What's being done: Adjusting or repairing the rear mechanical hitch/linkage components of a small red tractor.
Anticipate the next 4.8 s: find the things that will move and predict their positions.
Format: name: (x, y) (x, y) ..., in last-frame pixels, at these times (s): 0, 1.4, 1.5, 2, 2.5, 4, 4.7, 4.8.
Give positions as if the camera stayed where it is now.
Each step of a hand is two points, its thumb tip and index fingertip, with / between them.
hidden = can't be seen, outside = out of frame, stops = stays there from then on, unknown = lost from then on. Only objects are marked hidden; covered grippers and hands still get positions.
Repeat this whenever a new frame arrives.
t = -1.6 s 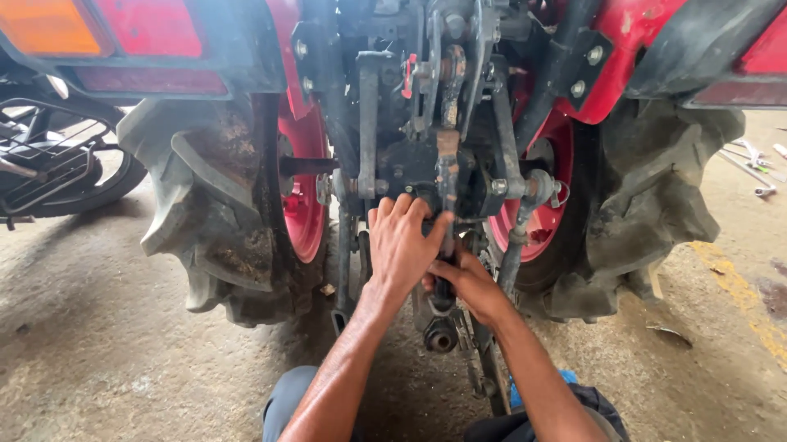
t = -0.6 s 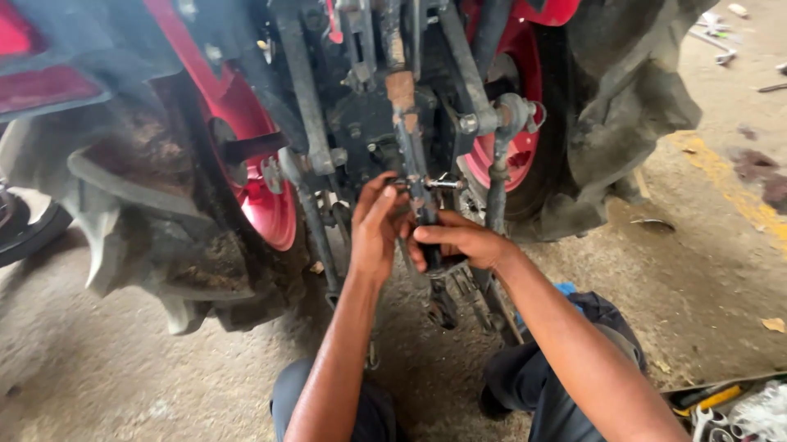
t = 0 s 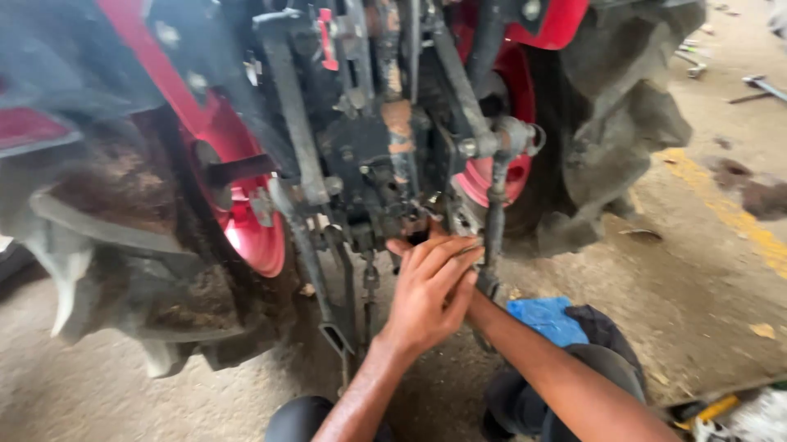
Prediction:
black metal top link with cross handle: (407, 196) (409, 216) (406, 218) (413, 211) (427, 205) (450, 221) (451, 219) (455, 215)
left hand: (472, 274)/(476, 249) (425, 233)/(403, 232) (424, 235)/(404, 233) (421, 232)/(432, 230) (444, 215)/(446, 233) (478, 225)/(473, 248) (465, 222)/(464, 238) (465, 223)/(468, 234)
right hand: (404, 269)/(396, 248) (410, 288)/(403, 250) (403, 287)/(402, 247) (406, 265)/(410, 269) (418, 266)/(432, 279) (458, 266)/(459, 271) (451, 264)/(451, 272) (447, 263)/(450, 274)

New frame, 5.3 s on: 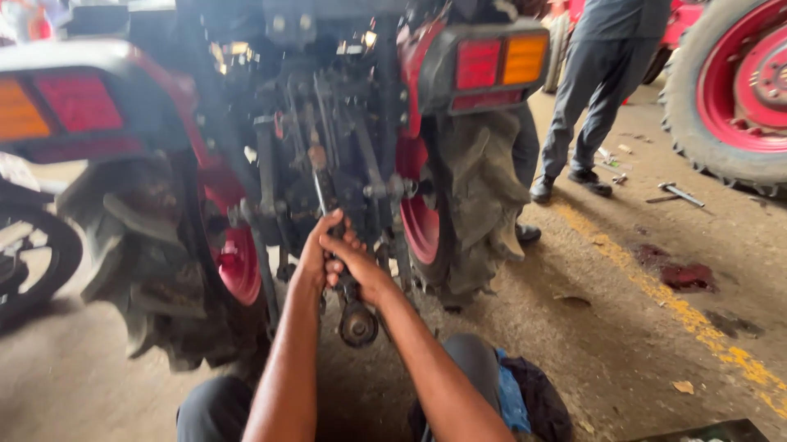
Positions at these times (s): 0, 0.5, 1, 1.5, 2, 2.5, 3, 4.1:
left hand: (335, 212)/(346, 225) (337, 209)/(347, 224) (327, 209)/(341, 223) (327, 214)/(346, 226) (334, 224)/(354, 237) (322, 222)/(346, 235) (331, 220)/(354, 234) (319, 224)/(342, 239)
right hand: (325, 239)/(329, 248) (327, 233)/(335, 240) (313, 229)/(324, 238) (314, 239)/(323, 258) (330, 246)/(337, 263) (325, 247)/(342, 254) (330, 242)/(336, 253) (332, 245)/(327, 246)

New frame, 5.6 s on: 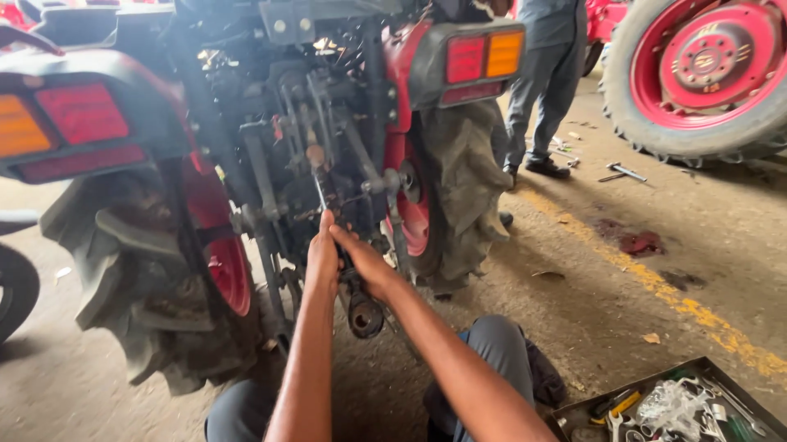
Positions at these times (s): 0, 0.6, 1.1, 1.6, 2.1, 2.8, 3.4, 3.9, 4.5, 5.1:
black metal top link with cross handle: (328, 207) (325, 210) (327, 209) (329, 209) (328, 204) (331, 225) (335, 230) (341, 233) (317, 225) (315, 225)
left hand: (326, 213)/(350, 227) (323, 216)/(349, 228) (319, 215)/(347, 226) (336, 216)/(352, 224) (332, 209)/(351, 225) (333, 239)/(342, 243) (336, 241)/(347, 243) (337, 246)/(349, 246) (326, 229)/(319, 238) (326, 218)/(329, 232)
right hand: (336, 229)/(331, 234) (335, 231)/(332, 232) (336, 230)/(329, 240) (340, 228)/(331, 240) (337, 226)/(324, 236) (333, 253)/(327, 254) (336, 256)/(333, 254) (356, 281)/(353, 268) (328, 255)/(319, 256) (324, 165)/(312, 141)

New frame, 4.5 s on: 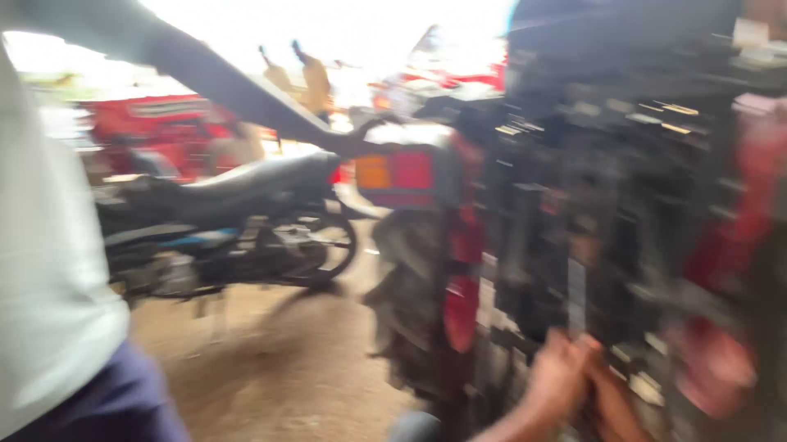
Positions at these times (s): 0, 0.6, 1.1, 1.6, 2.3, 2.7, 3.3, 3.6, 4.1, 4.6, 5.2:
black metal top link with cross handle: (579, 325) (578, 327) (560, 316) (567, 317) (565, 315) (574, 323) (572, 309) (569, 317) stops
left hand: (591, 341)/(576, 343) (596, 327)/(593, 344) (539, 303)/(570, 338) (561, 307)/(562, 336) (548, 326)/(575, 350) (571, 326)/(576, 359) (551, 331)/(580, 357) (560, 332)/(580, 354) (565, 329)/(569, 362) (561, 321)/(581, 354) (553, 326)/(574, 363)
right hand: (578, 363)/(566, 357) (629, 292)/(621, 255) (607, 302)/(607, 295) (594, 323)/(574, 320) (568, 339)/(578, 318) (613, 323)/(618, 307) (568, 328)/(578, 308) (565, 327)/(574, 302) (558, 318)/(579, 304) (580, 171)/(582, 152) (569, 313)/(574, 324)

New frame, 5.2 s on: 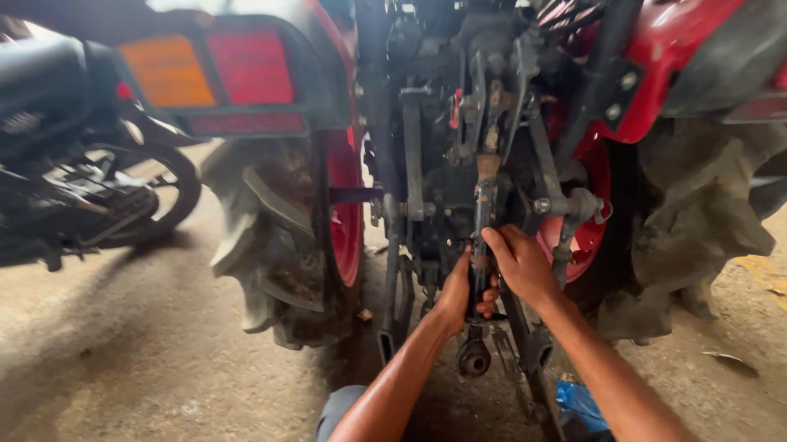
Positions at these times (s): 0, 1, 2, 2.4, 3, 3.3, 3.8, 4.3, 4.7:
left hand: (465, 246)/(492, 283) (490, 267)/(492, 291) (469, 263)/(497, 290) (476, 265)/(505, 280) (477, 268)/(475, 279) (471, 273)/(475, 278) (486, 286)/(499, 301) (461, 284)/(489, 303) (471, 284)/(495, 323)
right hand: (487, 232)/(488, 240) (532, 242)/(505, 235) (508, 259)/(497, 246) (489, 263)/(476, 253) (489, 263)/(476, 259) (487, 264)/(479, 261) (481, 259)/(471, 262) (475, 259)/(472, 260) (470, 263)/(472, 258)

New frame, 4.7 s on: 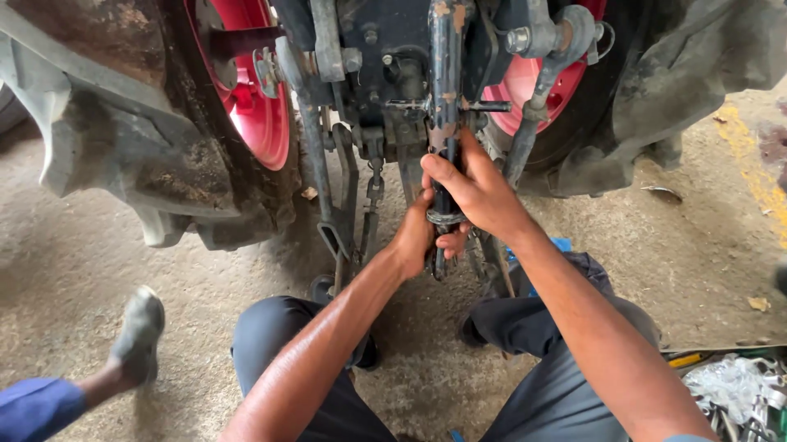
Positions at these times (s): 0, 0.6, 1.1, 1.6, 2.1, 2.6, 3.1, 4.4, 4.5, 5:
black metal top link with cross handle: (445, 106) (438, 105) (448, 103) (447, 109) (439, 114) (438, 103) (463, 107) (456, 115) (455, 111) (449, 124)
left hand: (429, 180)/(460, 226) (408, 196)/(431, 197) (459, 232)/(447, 226) (469, 236)/(458, 235) (470, 239)/(470, 252) (434, 241)/(434, 234) (429, 246)/(446, 241) (495, 166)/(477, 167) (495, 164)/(479, 169) (484, 178)/(472, 185)
right hand: (428, 159)/(430, 149) (427, 153)/(420, 151) (437, 151)/(431, 146) (441, 153)/(433, 152) (440, 157)/(420, 168) (438, 255)/(437, 232) (493, 266)/(446, 261) (435, 274)/(431, 262) (425, 267)/(434, 251) (452, 274)/(434, 266)

